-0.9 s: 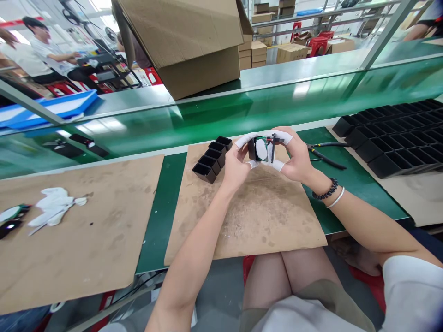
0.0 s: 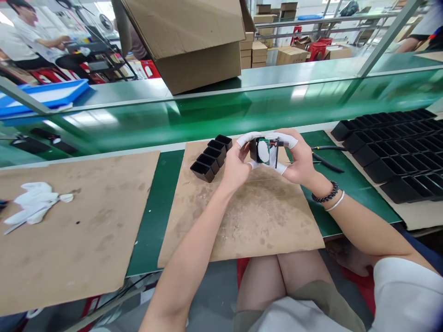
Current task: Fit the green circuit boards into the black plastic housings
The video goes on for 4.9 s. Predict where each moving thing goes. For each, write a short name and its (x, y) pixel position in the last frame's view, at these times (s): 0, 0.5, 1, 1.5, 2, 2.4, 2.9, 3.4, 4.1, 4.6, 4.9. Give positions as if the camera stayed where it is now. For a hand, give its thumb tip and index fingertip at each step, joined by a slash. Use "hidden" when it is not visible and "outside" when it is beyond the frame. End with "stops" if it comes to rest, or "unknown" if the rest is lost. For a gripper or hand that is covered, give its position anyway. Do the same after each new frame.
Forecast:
black plastic housing with green circuit board: (257, 150) (258, 151) (257, 151) (260, 164) (258, 155) (258, 159) (257, 157) stops
black cover plate with wires: (277, 153) (276, 153) (274, 154) (269, 149) (269, 137) (265, 141) (273, 140) (267, 143) (266, 144) stops
left hand: (263, 161)/(258, 135) (264, 160)/(260, 136) (260, 161)/(257, 136) (266, 178)/(263, 155) (264, 167)/(255, 147) (263, 170)/(257, 151) (257, 167)/(256, 148) stops
right hand: (262, 164)/(265, 139) (263, 164)/(265, 139) (265, 162)/(263, 139) (265, 166)/(266, 141) (266, 145)/(264, 136) (267, 151)/(259, 142) (269, 145)/(269, 141) (266, 149)/(266, 145) (269, 145)/(265, 144) (270, 150)/(261, 142) (271, 152)/(261, 140)

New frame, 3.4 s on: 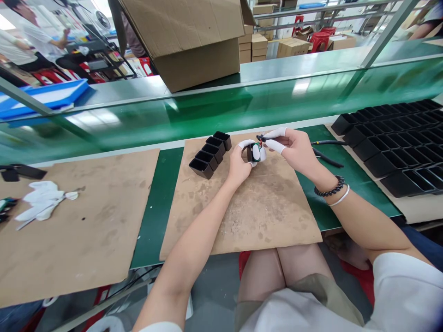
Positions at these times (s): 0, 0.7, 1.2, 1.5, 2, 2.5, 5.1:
black plastic housing with green circuit board: (252, 153) (252, 154) (252, 153) (253, 153) (260, 158) (263, 160) (252, 155)
black cover plate with wires: (264, 138) (263, 140) (263, 139) (261, 139) (260, 142) (261, 145) (255, 149)
left hand: (253, 163)/(253, 142) (254, 164)/(254, 142) (254, 163)/(253, 142) (254, 163)/(255, 143) (266, 167)/(259, 148) (272, 173)/(262, 154) (261, 161)/(251, 154)
right hand: (263, 144)/(264, 140) (266, 141)/(262, 140) (268, 146)/(259, 137) (269, 148)/(259, 136) (271, 149)/(260, 140) (271, 150)/(260, 142) (257, 156)/(251, 149)

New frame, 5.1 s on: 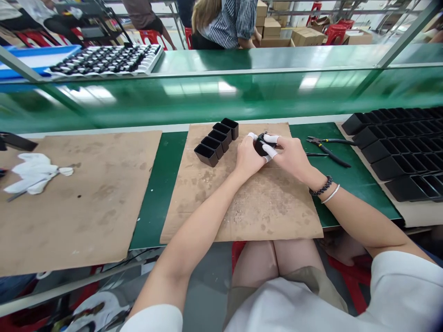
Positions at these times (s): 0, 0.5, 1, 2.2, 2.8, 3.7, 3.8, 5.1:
black plastic housing with green circuit board: (260, 147) (264, 140) (259, 148) (262, 147) (262, 146) (261, 149) (263, 151) (269, 160)
black cover plate with wires: (264, 140) (268, 133) (262, 142) (264, 141) (263, 141) (262, 142) (264, 143) (274, 142)
left hand: (269, 154)/(260, 145) (247, 148)/(251, 135) (244, 144)/(249, 134) (255, 137)/(259, 134) (254, 138)/(260, 136) (268, 161)/(265, 140) (269, 163)/(267, 141) (277, 173)/(273, 149)
right hand: (266, 148)/(260, 140) (264, 149)/(262, 139) (259, 154)/(258, 146) (261, 153)/(258, 142) (261, 153)/(259, 145) (262, 148)/(263, 143) (264, 146)/(261, 136) (275, 139)/(278, 136)

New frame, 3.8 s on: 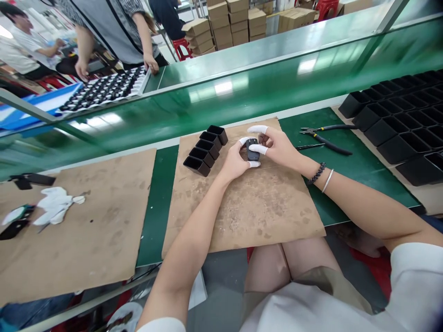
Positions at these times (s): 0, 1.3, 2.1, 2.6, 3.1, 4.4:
black plastic housing with green circuit board: (252, 152) (260, 161) (245, 148) (249, 150) stops
black cover plate with wires: (252, 144) (262, 142) (255, 135) (264, 140) (266, 143) (267, 142)
left hand: (261, 163)/(256, 141) (269, 173)/(264, 148) (243, 157)/(243, 134) (243, 158)/(250, 137) (244, 160)/(253, 138) (246, 149)/(254, 134)
right hand: (252, 147)/(248, 137) (263, 137)/(264, 134) (258, 150)/(258, 153) (258, 151)/(258, 152) (258, 154)/(264, 153) (252, 150)/(251, 150)

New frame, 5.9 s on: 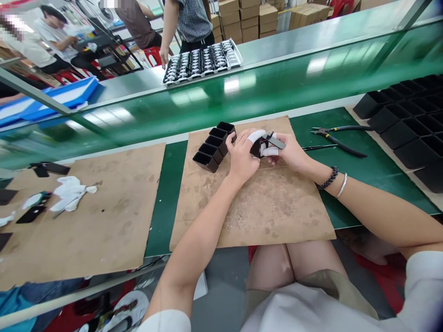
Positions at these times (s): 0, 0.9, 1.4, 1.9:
black cover plate with wires: (276, 142) (272, 138) (270, 149) (266, 153)
left hand: (252, 155)/(262, 133) (264, 148)/(251, 131) (267, 145)/(258, 134) (260, 138)/(252, 130)
right hand: (259, 155)/(268, 148) (267, 142)/(273, 140) (266, 149)/(263, 142) (266, 147)/(261, 141)

